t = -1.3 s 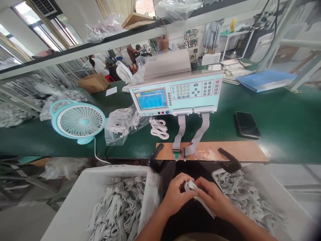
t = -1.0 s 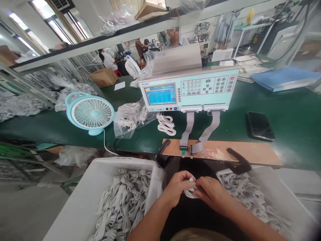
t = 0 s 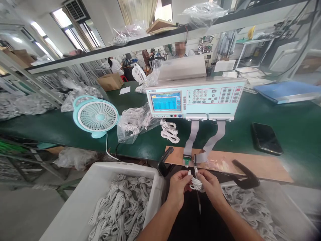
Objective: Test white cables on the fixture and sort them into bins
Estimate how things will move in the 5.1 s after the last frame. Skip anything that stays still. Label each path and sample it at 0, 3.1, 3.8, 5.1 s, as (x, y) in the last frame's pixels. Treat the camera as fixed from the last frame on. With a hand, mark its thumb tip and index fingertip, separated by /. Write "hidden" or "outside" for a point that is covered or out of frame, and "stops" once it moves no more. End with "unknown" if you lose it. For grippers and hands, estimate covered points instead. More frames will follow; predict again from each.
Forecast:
coiled white cable: (196, 184) hidden (199, 196) hidden
coiled white cable: hidden outside (191, 212) (198, 192)
coiled white cable: hidden outside (186, 218) (195, 203)
left hand: (193, 175)/(191, 175) (96, 240)/(97, 236) (194, 177)/(192, 183) (196, 182)/(196, 183)

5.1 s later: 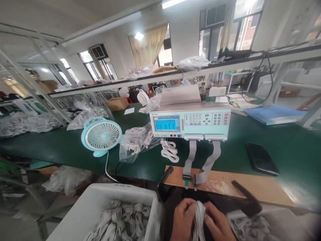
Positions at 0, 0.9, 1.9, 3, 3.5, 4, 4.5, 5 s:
coiled white cable: (200, 218) (198, 212) (197, 209) hidden hidden hidden hidden hidden
coiled white cable: (196, 232) (180, 235) (182, 229) hidden (194, 240) outside (198, 238) (199, 217)
left hand: (196, 206)/(197, 208) (195, 207)/(195, 203) (187, 190)/(190, 202) unknown
right hand: (204, 211)/(204, 218) (195, 195)/(195, 201) (193, 196)/(193, 195) unknown

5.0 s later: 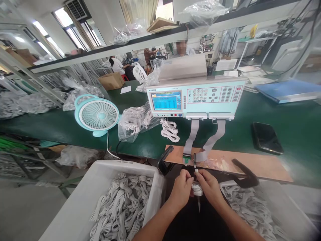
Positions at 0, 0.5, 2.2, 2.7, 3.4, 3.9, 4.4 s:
coiled white cable: (197, 189) (195, 185) hidden hidden (189, 178) (191, 181) hidden
coiled white cable: hidden hidden hidden hidden (116, 203) (186, 188) (198, 207)
coiled white cable: hidden hidden hidden hidden outside (182, 199) (182, 230)
left hand: (192, 178)/(191, 181) (192, 175)/(190, 176) (134, 192)/(137, 190) outside (101, 206)/(103, 199) (188, 166)/(188, 174) (190, 193)/(197, 193)

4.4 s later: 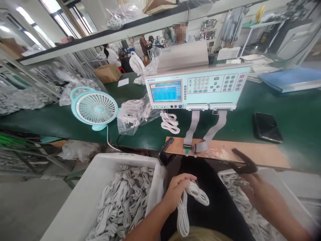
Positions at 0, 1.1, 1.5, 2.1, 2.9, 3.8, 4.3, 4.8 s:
coiled white cable: (198, 193) (204, 207) (207, 210) (201, 196) (197, 174) (196, 171) stops
coiled white cable: (183, 214) (190, 229) (184, 225) (190, 216) (180, 193) (181, 189) (183, 190) (184, 176)
left hand: (190, 181)/(197, 181) (200, 192)/(202, 194) (202, 198)/(203, 196) (195, 176)/(195, 180) (189, 162)/(190, 167) (187, 158)/(188, 167) (188, 157)/(190, 165) (188, 156)/(189, 165)

